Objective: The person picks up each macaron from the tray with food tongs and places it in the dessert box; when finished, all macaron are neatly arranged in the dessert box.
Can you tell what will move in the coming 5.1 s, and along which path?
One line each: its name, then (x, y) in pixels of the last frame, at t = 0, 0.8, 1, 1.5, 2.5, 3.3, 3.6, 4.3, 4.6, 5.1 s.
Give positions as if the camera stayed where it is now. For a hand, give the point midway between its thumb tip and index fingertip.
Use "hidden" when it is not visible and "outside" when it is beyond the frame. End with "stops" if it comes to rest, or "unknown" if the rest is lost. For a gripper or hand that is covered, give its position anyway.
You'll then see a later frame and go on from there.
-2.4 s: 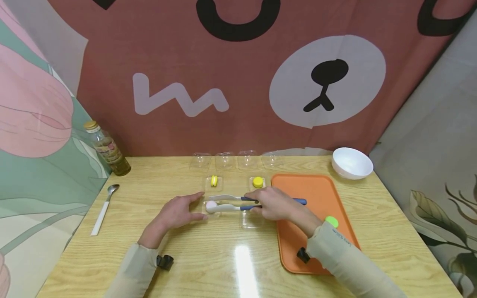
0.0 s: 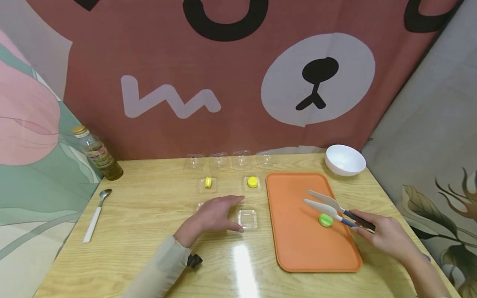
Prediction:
blue food tongs with white tips: (359, 223) (381, 250) (381, 251) (380, 253) (359, 231) (344, 215) (336, 212) (320, 208) (315, 208) (310, 210)
green macaron: (326, 220) (325, 220) (324, 219) (324, 219) (308, 204) (294, 192) (286, 192) (272, 192) (266, 193) (261, 199)
right hand: (353, 221) (373, 244) (374, 247) (373, 248) (354, 228) (340, 213) (332, 211) (316, 207) (311, 206) (305, 209)

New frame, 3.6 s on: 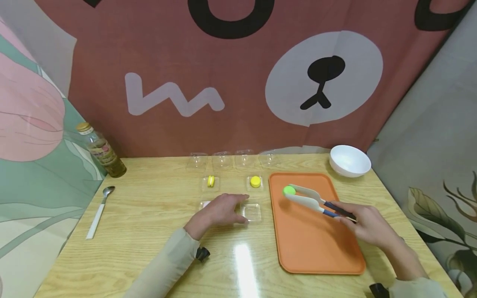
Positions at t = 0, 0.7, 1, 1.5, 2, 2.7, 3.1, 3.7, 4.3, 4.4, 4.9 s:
blue food tongs with white tips: (340, 214) (324, 209) (319, 209) (314, 210) (310, 212) (308, 214) (309, 214) (324, 209) (352, 209) (356, 209) (373, 220)
green macaron: (289, 192) (275, 193) (269, 194) (264, 199) (261, 203) (258, 207) (252, 210) stops
right hand: (336, 212) (320, 208) (315, 207) (309, 209) (304, 212) (303, 213) (303, 213) (319, 206) (348, 205) (353, 206) (373, 216)

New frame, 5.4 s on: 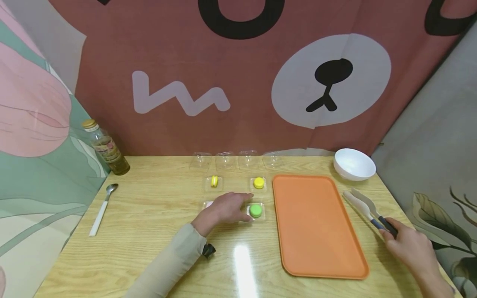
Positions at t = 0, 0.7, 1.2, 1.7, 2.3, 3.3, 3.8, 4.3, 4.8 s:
right hand: (387, 224) (383, 229) (381, 230) (381, 230) (377, 217) (299, 158) (294, 155) (289, 157) (285, 157)

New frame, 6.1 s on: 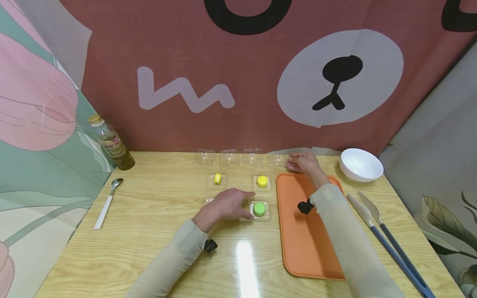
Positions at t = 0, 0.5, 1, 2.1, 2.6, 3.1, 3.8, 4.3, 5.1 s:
clear plastic dessert box lid: (277, 159) (281, 158) (284, 158) (282, 167) (281, 179) (279, 187) (277, 185) (271, 186) (266, 189)
left hand: (256, 206) (256, 205) (255, 205) (255, 205) (254, 205) (255, 205) (253, 179) (257, 184) (259, 186)
right hand: (292, 156) (297, 154) (299, 155) (298, 164) (296, 173) (293, 182) (288, 178) (282, 182) (280, 185)

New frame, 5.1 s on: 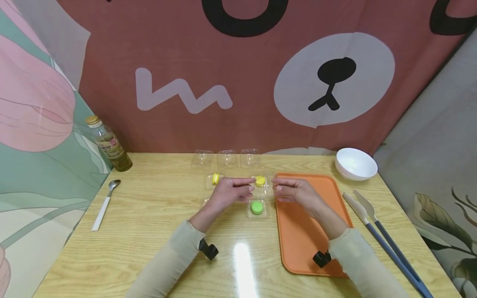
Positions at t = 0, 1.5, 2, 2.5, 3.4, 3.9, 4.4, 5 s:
clear plastic dessert box lid: (264, 188) (263, 184) (259, 193) (257, 201) (259, 201) (259, 202) (259, 205) (258, 206)
left hand: (257, 185) (252, 180) (252, 189) (250, 192) (256, 198) (256, 198) (254, 203) (253, 206)
right hand: (277, 184) (279, 176) (274, 186) (271, 192) (269, 191) (267, 200) (266, 203) (265, 205)

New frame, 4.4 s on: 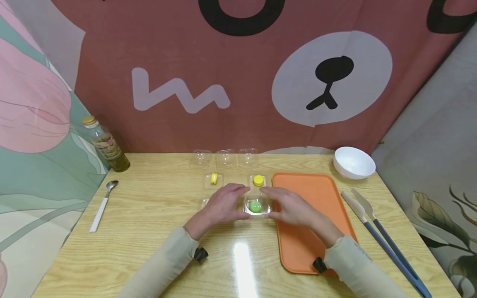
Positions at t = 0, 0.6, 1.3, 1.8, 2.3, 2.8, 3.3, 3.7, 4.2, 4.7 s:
left hand: (253, 203) (252, 206) (252, 204) (252, 206) (252, 206) (252, 205) (254, 198) (251, 181) (251, 173) (250, 172)
right hand: (264, 203) (263, 205) (264, 204) (264, 205) (264, 205) (264, 206) (263, 206) (268, 195) (271, 162) (267, 151)

